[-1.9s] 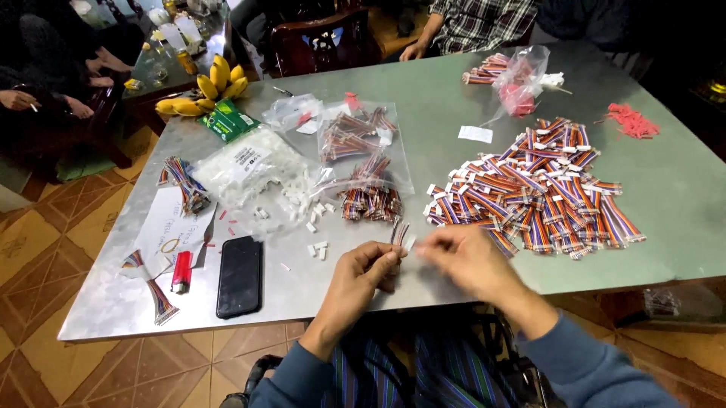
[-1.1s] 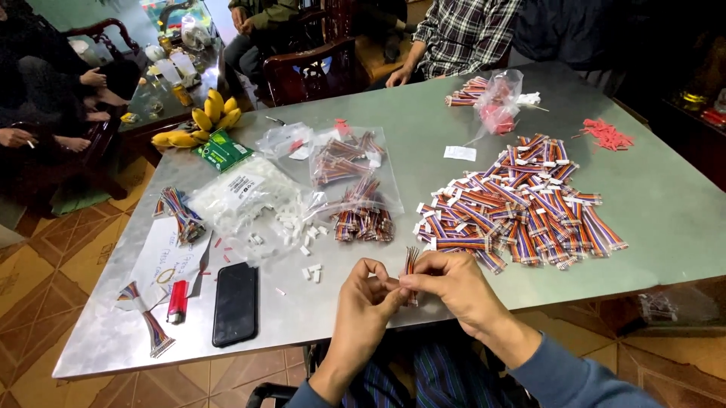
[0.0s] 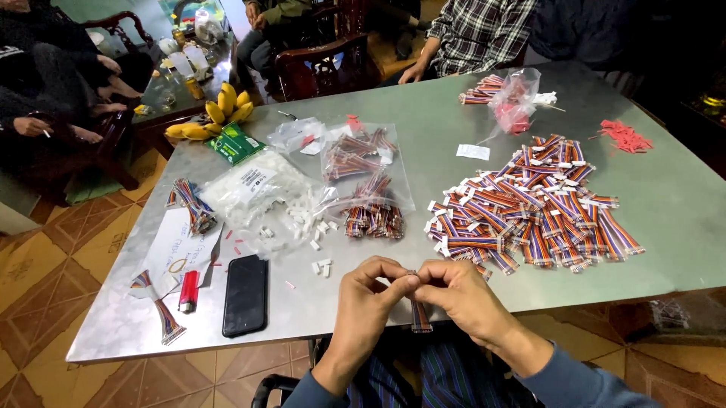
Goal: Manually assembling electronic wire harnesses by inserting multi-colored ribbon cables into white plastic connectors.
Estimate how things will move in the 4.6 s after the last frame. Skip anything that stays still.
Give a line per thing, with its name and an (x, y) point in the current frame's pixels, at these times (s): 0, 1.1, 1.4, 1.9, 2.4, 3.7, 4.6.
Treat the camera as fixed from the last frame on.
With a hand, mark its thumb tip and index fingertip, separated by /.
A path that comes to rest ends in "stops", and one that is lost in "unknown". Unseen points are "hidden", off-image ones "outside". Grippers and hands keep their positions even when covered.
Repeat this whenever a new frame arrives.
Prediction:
multi-colored ribbon cable: (419, 308) (426, 297) (407, 291) (414, 280) (415, 277) (426, 277) (430, 279)
small white plastic connector: (326, 271) (326, 271) (326, 271) (324, 271) hidden (403, 271) (410, 277)
left hand: (418, 278)/(410, 284) (408, 273)/(399, 285) (398, 277)/(392, 294) (337, 274)/(315, 276) (388, 286)/(389, 281) (399, 269)/(405, 258) (407, 279)/(410, 268)
right hand: (410, 291)/(421, 301) (407, 287)/(413, 297) (400, 286)/(402, 300) (409, 279)/(412, 289) (410, 274)/(406, 281) (415, 274)/(411, 284) (418, 279)/(420, 291)

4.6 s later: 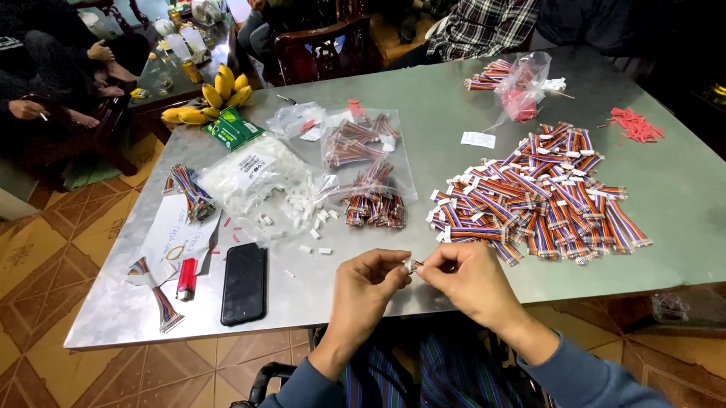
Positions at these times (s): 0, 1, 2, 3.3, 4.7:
left hand: (408, 268)/(411, 257) (404, 265)/(409, 256) (401, 258)/(407, 265) (406, 259)/(406, 273) (384, 215)/(389, 209)

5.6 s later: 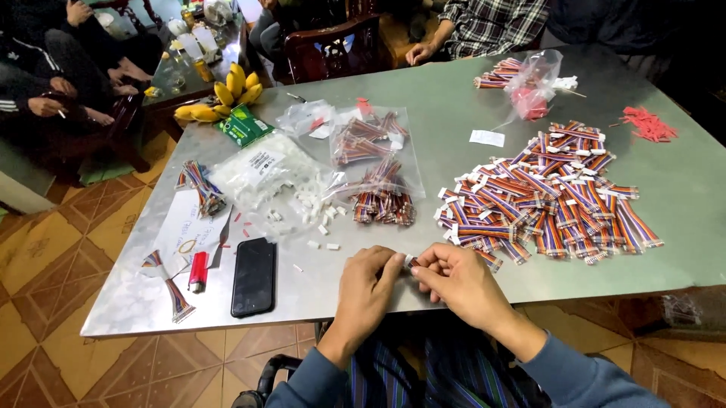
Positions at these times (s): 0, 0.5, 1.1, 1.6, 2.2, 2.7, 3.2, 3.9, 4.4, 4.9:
multi-colored ribbon cable: (422, 266) (426, 265) (445, 254) hidden hidden hidden hidden hidden hidden hidden
multi-colored ribbon cable: hidden hidden (392, 238) (411, 241) (425, 255) (431, 273) (429, 299) (416, 277) (425, 268) (423, 265)
small white plastic connector: (410, 261) (412, 260) (431, 246) hidden hidden hidden hidden hidden hidden hidden
small white plastic connector: (332, 246) (332, 246) (332, 246) (332, 246) (332, 246) (332, 246) (332, 246) (332, 246) (354, 249) (378, 253)
left hand: (403, 254)/(401, 276) (398, 249)/(405, 262) (379, 254)/(372, 235) (404, 258)/(390, 238) (428, 273)/(408, 244) (423, 267)/(417, 248) (422, 267)/(416, 272) (402, 267)/(400, 275) (329, 249)/(330, 245) (403, 266)/(408, 263)
right hand: (414, 271)/(418, 276) (423, 268)/(418, 276) (439, 252)/(442, 266) (441, 233)/(439, 225) (416, 261)/(423, 274) (422, 260)/(435, 274) (417, 280)/(435, 292) (406, 273)/(403, 284) (418, 265)/(421, 275) (419, 261)/(415, 272)

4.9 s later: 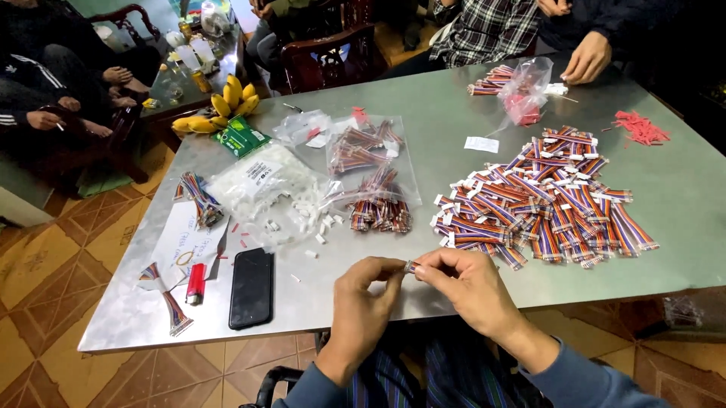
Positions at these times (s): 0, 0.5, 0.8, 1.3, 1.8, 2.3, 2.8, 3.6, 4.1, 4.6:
small white plastic connector: (376, 261) (404, 264) (406, 266) (409, 268) (412, 273) (418, 278) (413, 279) stops
left hand: (402, 273)/(407, 269) (400, 264)/(408, 249) (402, 263)/(409, 253) (406, 266)/(414, 256) (408, 269)/(416, 262) (411, 280)/(418, 268) stops
right hand: (418, 268)/(414, 278) (419, 268)/(415, 279) (418, 270)/(416, 284) (419, 270)/(420, 285) (420, 274)/(427, 290) (425, 284)/(426, 292) (419, 283)/(423, 294) (417, 279)/(424, 292) (415, 286)/(421, 295) (416, 285)/(421, 294)

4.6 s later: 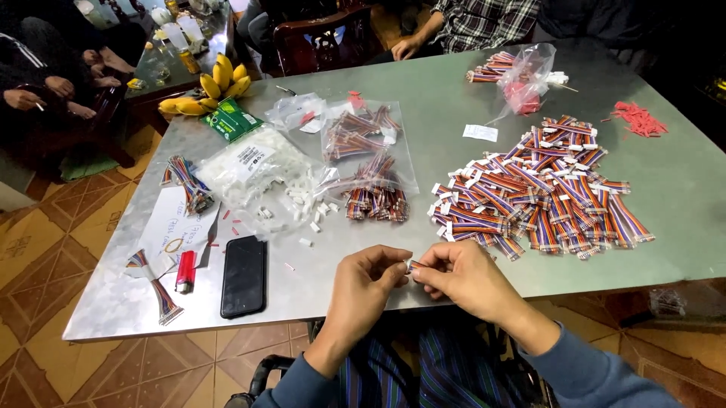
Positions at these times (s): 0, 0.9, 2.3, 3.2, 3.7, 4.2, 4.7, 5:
small white plastic connector: (408, 265) (407, 264) (410, 257) (408, 255) (405, 257) (405, 255) (414, 251) (417, 251)
left hand: (405, 264)/(411, 258) (404, 264)/(411, 258) (408, 255)/(408, 271) (405, 253)/(407, 266) (399, 250)/(400, 273) (399, 246)/(399, 267) (387, 230)/(380, 225) (360, 208)/(350, 198)
right hand: (412, 273)/(417, 282) (410, 273)/(413, 279) (412, 263)/(411, 272) (408, 265)/(409, 275) (410, 261)/(410, 278) (410, 266)/(409, 276) (418, 258)/(423, 273) (420, 258)/(430, 275)

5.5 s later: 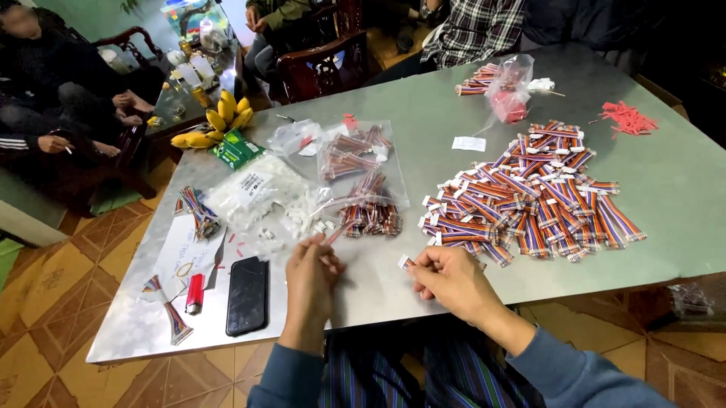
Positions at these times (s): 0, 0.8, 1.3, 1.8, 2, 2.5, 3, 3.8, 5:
multi-colored ribbon cable: (335, 236) (397, 260) (395, 263) (400, 266) (402, 273) (398, 303) (405, 310) (394, 287) (403, 269)
small white plastic connector: (301, 260) (301, 260) (301, 260) (301, 260) (301, 260) (301, 260) (301, 260) (301, 260) (385, 262)
left hand: (326, 247)/(325, 236) (399, 280)/(381, 264) (393, 278)/(394, 282) (401, 285)/(400, 293) (406, 292)/(402, 301) (389, 273)/(389, 276) (393, 275)/(392, 280) (383, 274)/(384, 275) (380, 261)/(384, 255)
right hand: (412, 272)/(411, 280) (392, 274)/(401, 284) (390, 270)/(394, 265) (392, 271)/(399, 283) (392, 269)/(404, 282) (388, 287)/(393, 295) (391, 291)/(406, 301) (383, 280)/(385, 290) (396, 269)/(391, 277)

